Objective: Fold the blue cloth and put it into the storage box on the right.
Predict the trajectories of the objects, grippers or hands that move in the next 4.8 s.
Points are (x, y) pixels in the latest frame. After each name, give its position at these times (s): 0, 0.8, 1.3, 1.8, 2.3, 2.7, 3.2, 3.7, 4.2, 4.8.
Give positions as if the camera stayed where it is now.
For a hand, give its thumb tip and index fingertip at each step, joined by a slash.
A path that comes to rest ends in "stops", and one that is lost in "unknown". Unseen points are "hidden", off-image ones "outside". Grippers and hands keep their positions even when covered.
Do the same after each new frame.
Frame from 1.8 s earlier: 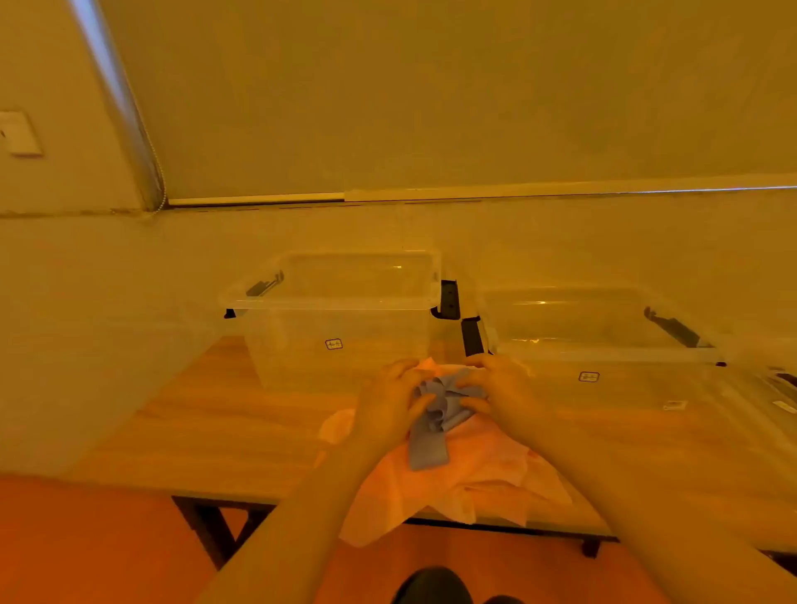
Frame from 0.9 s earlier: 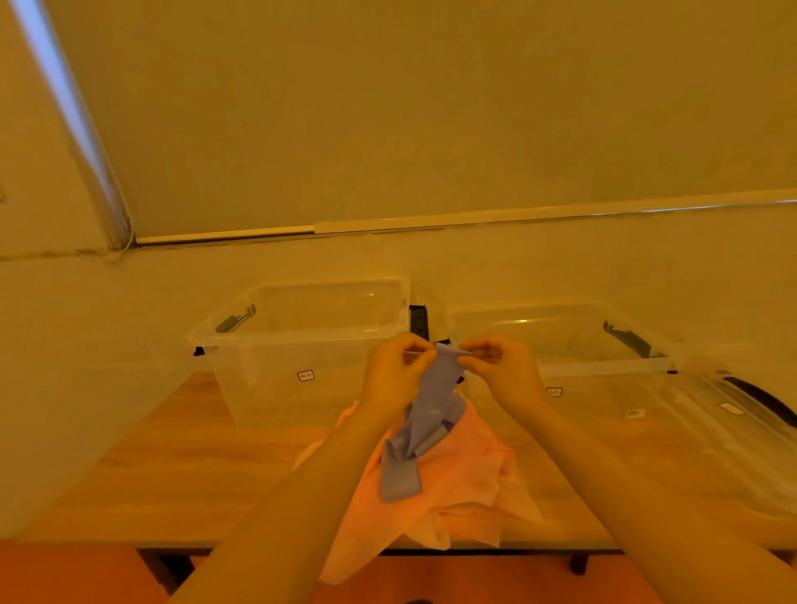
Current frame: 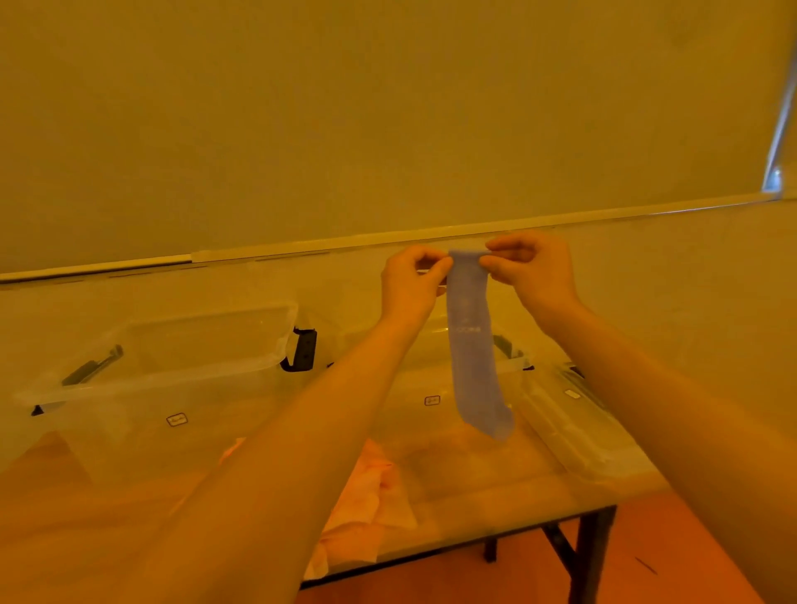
blue cloth band: (471, 345) (470, 470) (474, 479) stops
blue cloth band: hidden (311, 446) (311, 446) (311, 446) (313, 451) (319, 425) (336, 383) (413, 356) (482, 372) (476, 436)
left hand: (444, 258)/(445, 259) (445, 421)/(446, 422) (389, 395)/(385, 381) (282, 450)/(281, 436) (293, 466)/(293, 463) (298, 413)/(296, 412) (322, 331)/(317, 324) (414, 276)/(409, 265) (473, 299)/(468, 290) (467, 416)/(461, 406)
right hand: (482, 257)/(488, 245) (472, 423)/(475, 414) (443, 408)/(447, 396) (321, 448)/(322, 430) (323, 450)/(320, 438) (324, 403)/(326, 396) (347, 324)/(348, 318) (441, 273)/(444, 269) (500, 294)/(501, 286) (495, 412)/(494, 405)

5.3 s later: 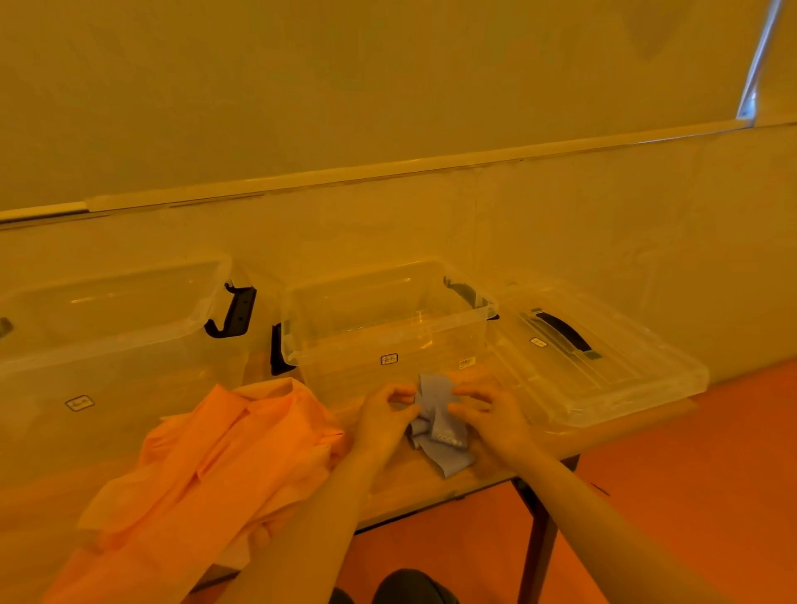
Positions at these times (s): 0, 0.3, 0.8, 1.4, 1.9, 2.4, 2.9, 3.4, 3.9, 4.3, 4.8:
blue cloth band: (438, 408) (442, 412) (443, 412) (445, 408) (435, 402) (408, 348) (307, 287) (188, 299) (151, 315) (176, 307) (184, 317)
left hand: (419, 406)/(416, 392) (413, 408)/(412, 388) (441, 423)/(437, 395) (446, 415)/(445, 415) (429, 380)/(427, 379) (382, 279)/(379, 277) (278, 186)/(277, 179) (152, 191)/(150, 184) (113, 195)/(116, 195) (135, 199)/(143, 189) (143, 207)/(149, 202)
right hand: (449, 405)/(450, 391) (470, 413)/(470, 397) (462, 440)/(467, 416) (468, 421)/(470, 417) (454, 391)/(457, 381) (413, 283)/(417, 271) (308, 191)/(315, 181) (179, 187)/(184, 184) (149, 200)/(154, 202) (169, 203)/(168, 197) (175, 207)/(163, 196)

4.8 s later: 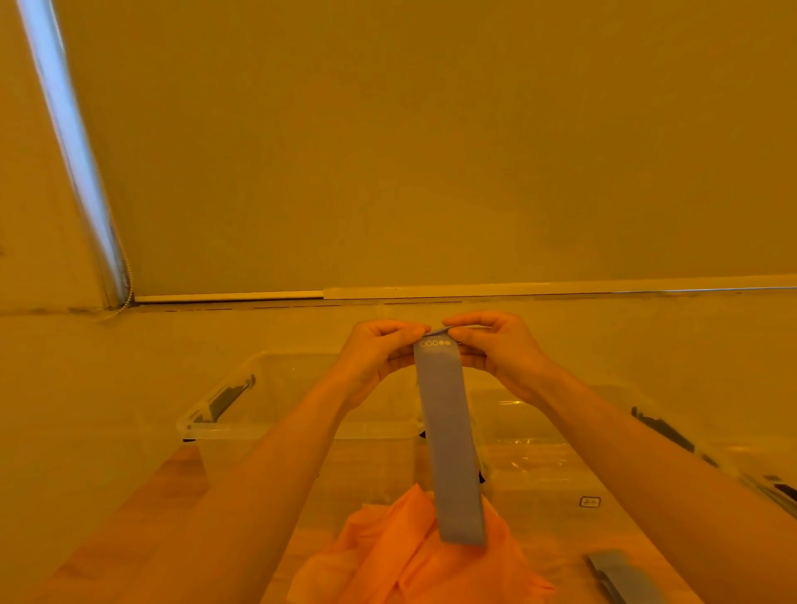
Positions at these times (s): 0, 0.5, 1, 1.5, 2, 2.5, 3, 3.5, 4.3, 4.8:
blue cloth band: (450, 433) (446, 411) (450, 432) (455, 421) (465, 420) (455, 427) (451, 418) (463, 422) (467, 416) (469, 412)
left hand: (425, 329)/(431, 326) (431, 324)/(435, 317) (440, 333)/(446, 325) (445, 335)/(449, 325) (449, 335)/(450, 326) (443, 330)/(446, 321) (444, 331)/(445, 324) (448, 333)/(443, 318) (454, 331)/(454, 324) (452, 332)/(459, 328)
right hand: (448, 331)/(443, 322) (452, 324)/(451, 317) (465, 335)/(461, 326) (468, 333)/(468, 324) (471, 337)/(470, 328) (470, 333)/(469, 328) (471, 341)/(472, 327) (474, 335)/(475, 327) (484, 336)/(484, 326) (484, 339)/(487, 324)

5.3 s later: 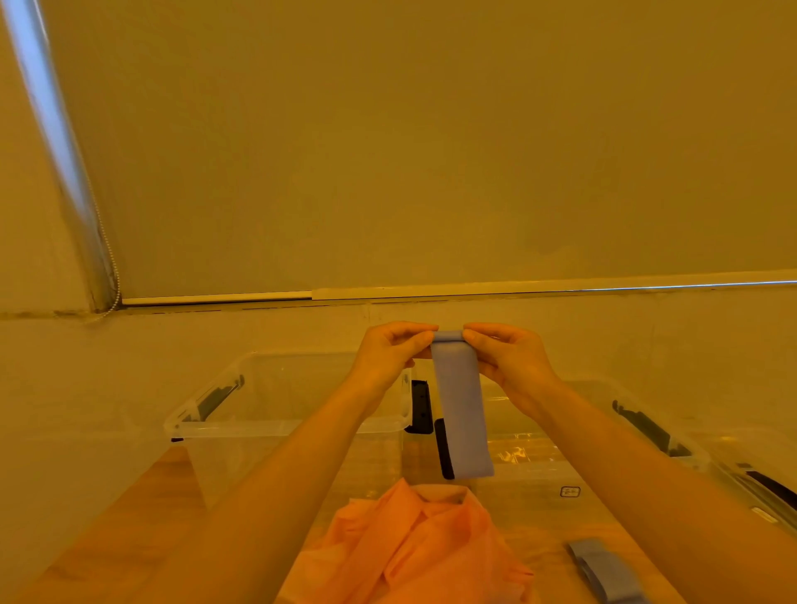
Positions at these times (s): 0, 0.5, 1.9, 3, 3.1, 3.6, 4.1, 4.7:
blue cloth band: (460, 402) (454, 400) (454, 398) (448, 388) (444, 387) (456, 383) (454, 383) (449, 376)
left hand: (433, 329)/(438, 322) (428, 330)/(435, 330) (433, 335)/(437, 327) (430, 333)/(435, 335) stops
right hand: (464, 331)/(464, 323) (463, 340)/(464, 325) (464, 338)/(463, 333) (462, 347)/(460, 332) (461, 347)/(460, 333) (460, 344)/(460, 330) (460, 344)/(454, 343) (457, 342)/(454, 342)

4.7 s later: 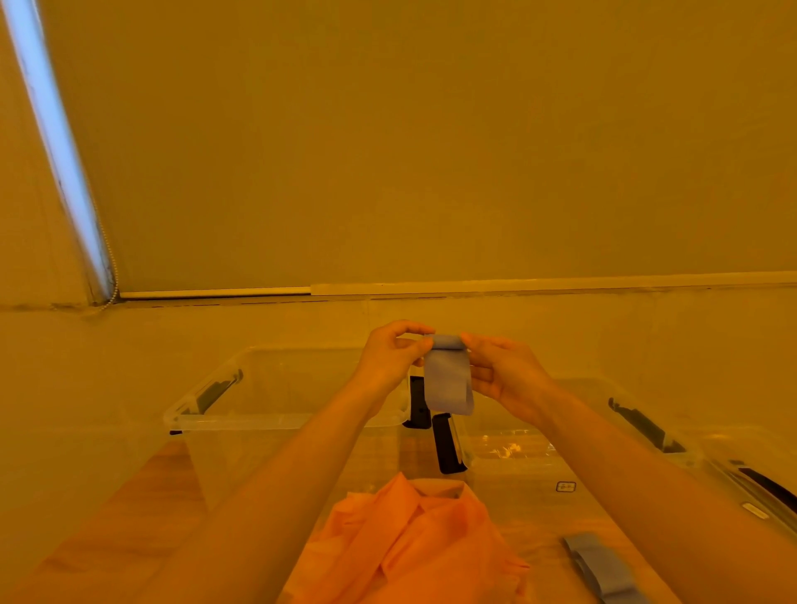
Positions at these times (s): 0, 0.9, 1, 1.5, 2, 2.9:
blue cloth band: (448, 371) (454, 366) (455, 363) (455, 360) (456, 359) (467, 357)
left hand: (431, 334)/(434, 328) (433, 339)/(441, 329) (434, 336)/(437, 326) (434, 340)/(441, 337) (436, 335)/(437, 330) (454, 347)/(451, 343)
right hand: (457, 337)/(454, 337) (463, 340)/(460, 338) (463, 342)/(462, 335) (466, 356)/(463, 336) (467, 348)/(467, 339) (481, 351)/(481, 342)

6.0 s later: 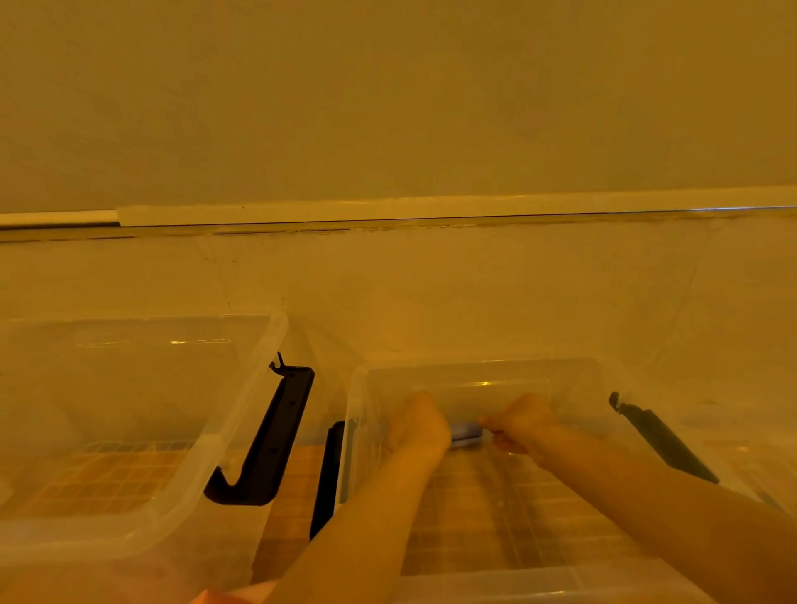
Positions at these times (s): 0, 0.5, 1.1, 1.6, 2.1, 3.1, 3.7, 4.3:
blue cloth band: outside outside outside outside outside outside outside (382, 554)
blue cloth band: (464, 435) (464, 452) stops
left hand: (433, 422)/(427, 422) (466, 362)/(465, 380) outside outside outside outside (393, 537)/(399, 480) (256, 364)/(274, 316)
right hand: (481, 426)/(495, 428) (518, 375)/(527, 379) outside outside outside outside (535, 603)/(525, 576) (329, 361)/(313, 346)

